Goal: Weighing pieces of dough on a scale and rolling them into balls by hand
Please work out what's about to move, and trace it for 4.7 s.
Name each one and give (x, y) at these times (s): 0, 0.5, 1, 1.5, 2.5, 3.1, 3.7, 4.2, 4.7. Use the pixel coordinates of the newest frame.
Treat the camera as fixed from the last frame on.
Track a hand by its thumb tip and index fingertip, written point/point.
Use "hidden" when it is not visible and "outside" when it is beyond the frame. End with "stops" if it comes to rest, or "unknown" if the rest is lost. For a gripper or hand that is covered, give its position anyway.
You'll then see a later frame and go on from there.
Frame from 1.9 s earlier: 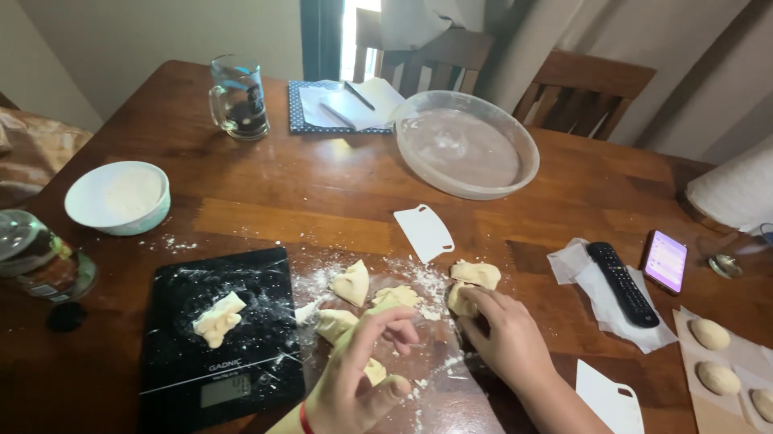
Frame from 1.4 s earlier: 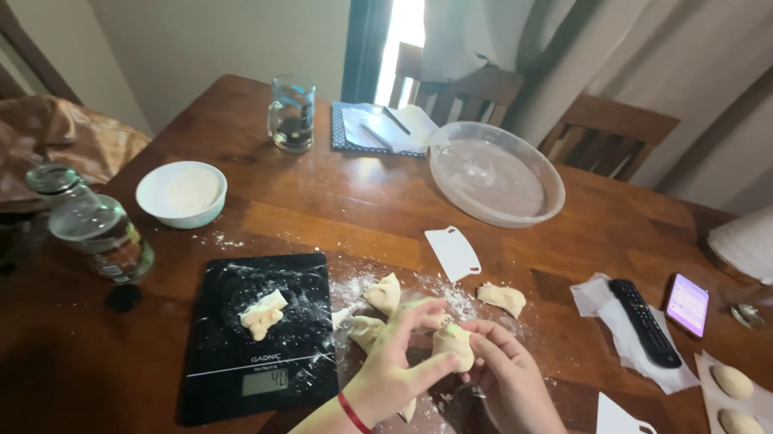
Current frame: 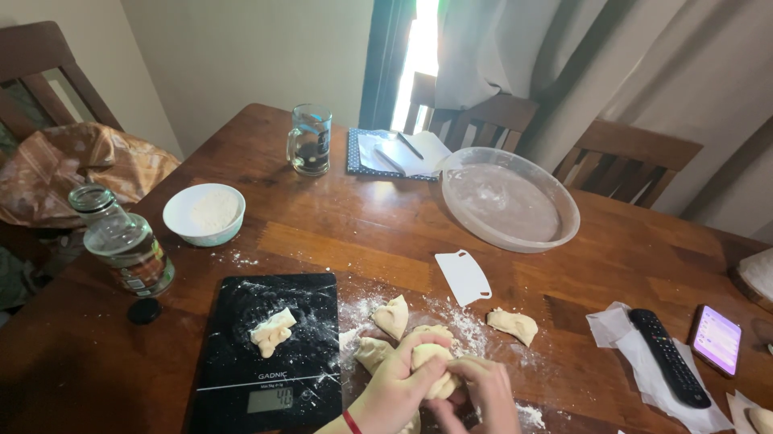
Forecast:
pale dough piece: (434, 368) (436, 371) (457, 358) (439, 371) (454, 362) (444, 367) (445, 378) (440, 382) (433, 382)
left hand: (444, 358)/(451, 348) (442, 361)/(453, 349) (455, 369)/(449, 336) (448, 361)/(455, 351) (458, 378)/(457, 345) (457, 377)/(457, 366) (452, 370)/(456, 375) (445, 360)/(454, 370) (440, 350)/(451, 372)
right hand: (431, 402)/(452, 367) (436, 398)/(446, 367) (459, 385)/(467, 358) (438, 401)/(455, 365) (458, 387)/(464, 368) (446, 395)/(460, 372) (439, 403)/(461, 374) (446, 399)/(464, 376) (437, 403)/(454, 375)

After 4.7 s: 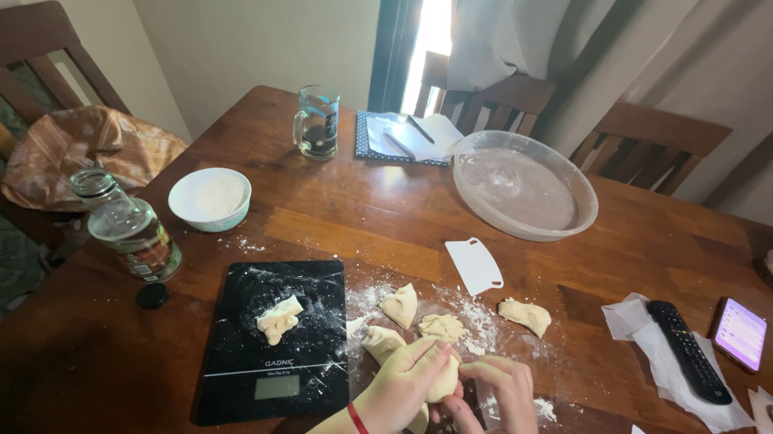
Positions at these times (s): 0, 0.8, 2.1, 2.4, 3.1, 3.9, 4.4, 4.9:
pale dough piece: (442, 376) (445, 381) outside outside outside hidden hidden hidden
left hand: (449, 344)/(460, 366) (449, 353)/(474, 347) (424, 361)/(445, 319) (426, 363)/(445, 323) (423, 362)/(447, 332) (440, 369)/(461, 343) (448, 369)/(465, 346) (452, 377)/(473, 361)
right hand: (445, 397)/(464, 369) (438, 408)/(444, 354) outside/(535, 427) outside/(452, 413) outside/(479, 402) outside outside outside

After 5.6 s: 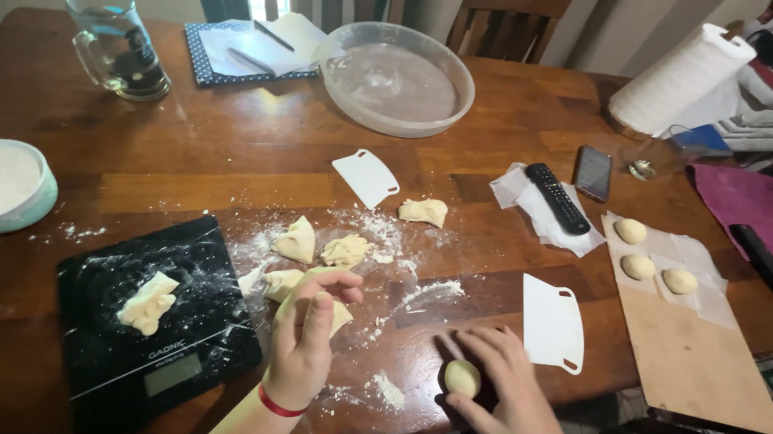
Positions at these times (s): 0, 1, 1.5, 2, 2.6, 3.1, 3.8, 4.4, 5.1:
pale dough piece: (461, 379) (681, 322) (741, 292) (735, 288) hidden hidden hidden hidden hidden
pale dough piece: (345, 251) (345, 251) (345, 251) (345, 251) (345, 251) (339, 245) (350, 265) (352, 267) (348, 276)
right hand: (448, 402)/(458, 340) (679, 335)/(689, 312) (741, 296)/(751, 287) (770, 309)/outside (458, 271)/(449, 253) (344, 253)/(338, 242) (358, 281)/(356, 260) (361, 284)/(360, 262) (343, 313)/(352, 263)

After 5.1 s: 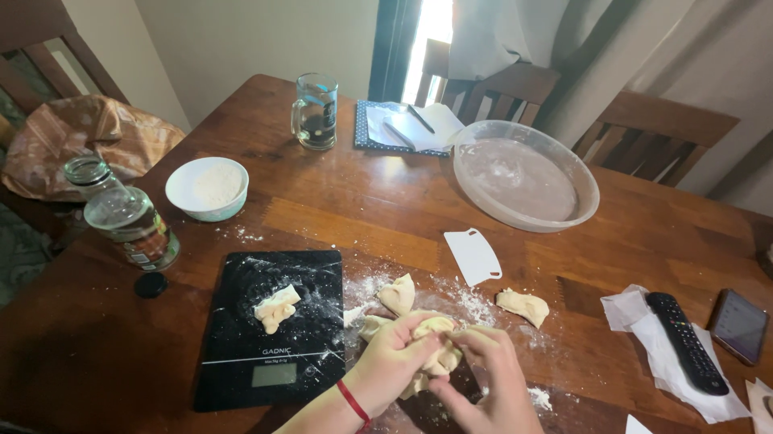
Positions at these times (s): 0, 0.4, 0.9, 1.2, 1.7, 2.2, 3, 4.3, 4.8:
pale dough piece: (437, 346) (442, 343) (460, 340) (459, 330) (437, 338) (439, 341) (459, 332) (438, 363) (435, 365)
left hand: (444, 340)/(456, 327) (455, 348)/(457, 332) (455, 351)/(456, 331) (446, 335)/(443, 315) (456, 351)/(460, 333) (459, 356)/(452, 329) (449, 341)/(438, 320) (444, 332)/(458, 338) (444, 333)/(457, 343)
right hand: (433, 382)/(453, 336) (446, 363)/(460, 345) (474, 348)/(469, 331) (468, 355)/(469, 328) (438, 369)/(451, 342) (445, 367)/(458, 347) (463, 360)/(469, 329) (444, 379)/(451, 354) (441, 381)/(452, 356)

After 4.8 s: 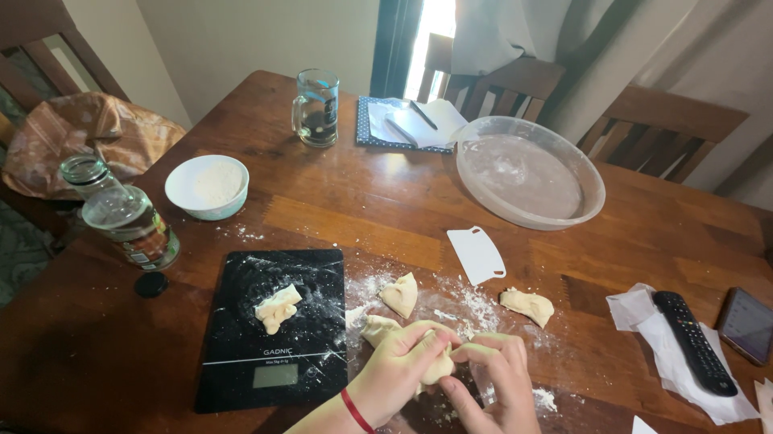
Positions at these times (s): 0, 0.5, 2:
left hand: (446, 333)/(460, 343) (442, 330)/(458, 341) (456, 372)/(459, 329)
right hand: (443, 382)/(454, 357) (443, 378)/(451, 354) (449, 366)/(414, 370)

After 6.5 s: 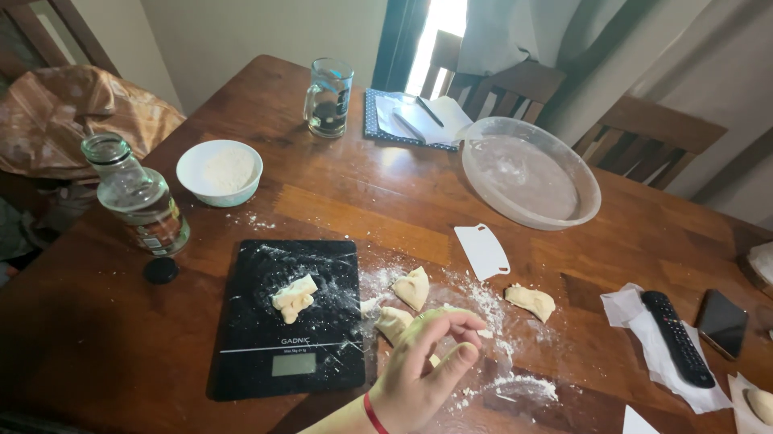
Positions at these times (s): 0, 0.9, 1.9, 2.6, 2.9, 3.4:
pale dough piece: hidden outside (525, 392) (554, 399) (561, 424) (563, 410)
left hand: (472, 348)/(482, 328) (483, 348)/(491, 327) (487, 350)/(495, 333) (489, 351)/(498, 335) stops
right hand: (550, 431)/(555, 400) outside/(527, 396) (514, 410)/(513, 361) (544, 412)/(542, 377) outside/(568, 404) (565, 417)/(560, 383)

